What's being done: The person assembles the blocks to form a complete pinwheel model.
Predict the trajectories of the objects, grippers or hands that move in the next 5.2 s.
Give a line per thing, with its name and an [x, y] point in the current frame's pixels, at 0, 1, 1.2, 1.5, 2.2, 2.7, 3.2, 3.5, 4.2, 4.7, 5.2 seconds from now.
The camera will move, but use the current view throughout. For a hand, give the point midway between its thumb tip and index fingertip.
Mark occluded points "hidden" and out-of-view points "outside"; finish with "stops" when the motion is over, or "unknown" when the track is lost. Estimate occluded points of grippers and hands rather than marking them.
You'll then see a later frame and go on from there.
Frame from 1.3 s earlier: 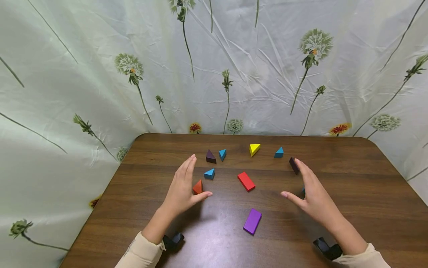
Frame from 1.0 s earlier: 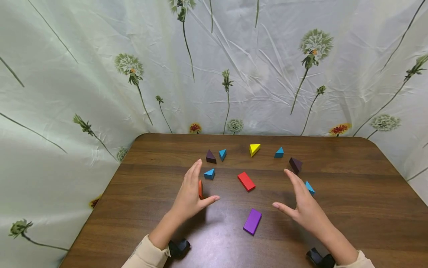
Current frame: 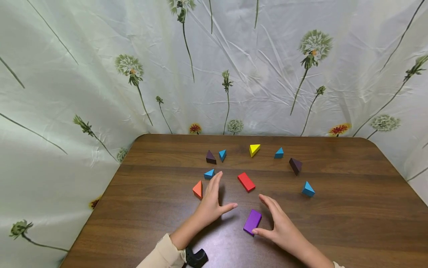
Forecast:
purple rectangular block: [253, 222] [253, 222] [253, 222] [252, 221] [253, 218] [253, 215] [252, 210] [252, 207] stops
left hand: [228, 189] [238, 186] [240, 185] [243, 183] stops
right hand: [255, 214] [250, 222] [250, 222] [250, 223] [251, 220] [252, 216] [251, 210] [250, 208] stops

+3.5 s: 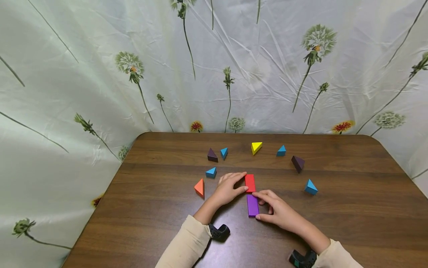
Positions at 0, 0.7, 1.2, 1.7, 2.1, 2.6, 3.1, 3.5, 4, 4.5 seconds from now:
right hand: [252, 206] [251, 204] [252, 203] [252, 203] [252, 203] [253, 201] [259, 192] [278, 186] [302, 181] [308, 183]

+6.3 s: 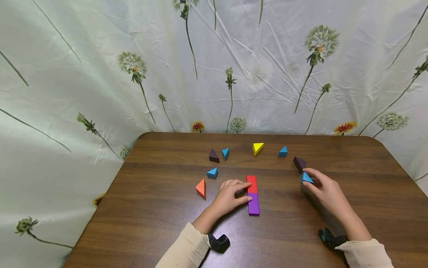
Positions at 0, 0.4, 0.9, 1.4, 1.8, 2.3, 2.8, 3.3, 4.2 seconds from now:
blue triangular block: [307, 179] [294, 171] [280, 165] [267, 163] [259, 164] [253, 167] [252, 167] [251, 168] [249, 171]
right hand: [303, 177] [291, 170] [275, 163] [263, 162] [255, 164] [249, 166] [252, 167] [251, 169] [249, 171]

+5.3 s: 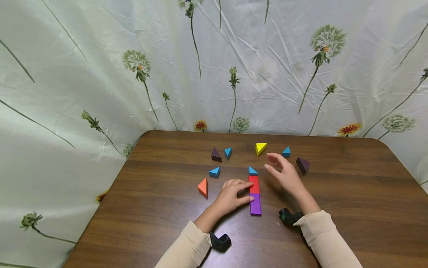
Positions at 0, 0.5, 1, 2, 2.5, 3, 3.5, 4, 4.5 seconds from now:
dark brown triangular block: [303, 165] [303, 165] [303, 165] [303, 165] [300, 162] [286, 161] [274, 163] [267, 170] [263, 171]
right hand: [265, 160] [291, 157] [303, 161] [305, 166] [301, 162] [288, 163] [277, 166] [269, 171] [265, 172]

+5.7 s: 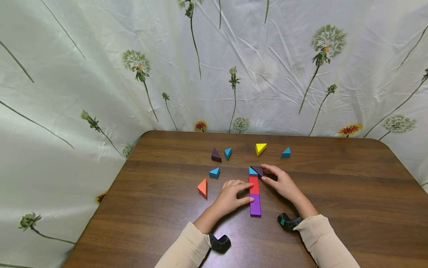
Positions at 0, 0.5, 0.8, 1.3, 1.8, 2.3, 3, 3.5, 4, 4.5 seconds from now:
right hand: [260, 172] [260, 172] [260, 172] [260, 171] [266, 162] [275, 150] [282, 148] [285, 151] stops

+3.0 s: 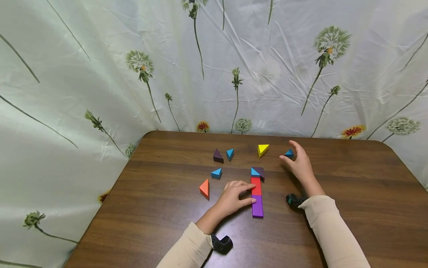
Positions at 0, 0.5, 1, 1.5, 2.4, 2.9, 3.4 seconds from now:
blue triangular block: [289, 153] [289, 153] [289, 154] [286, 156] [279, 152] [267, 154] [262, 158]
right hand: [284, 149] [288, 152] [287, 153] [288, 154] [280, 151] [269, 154] [263, 157]

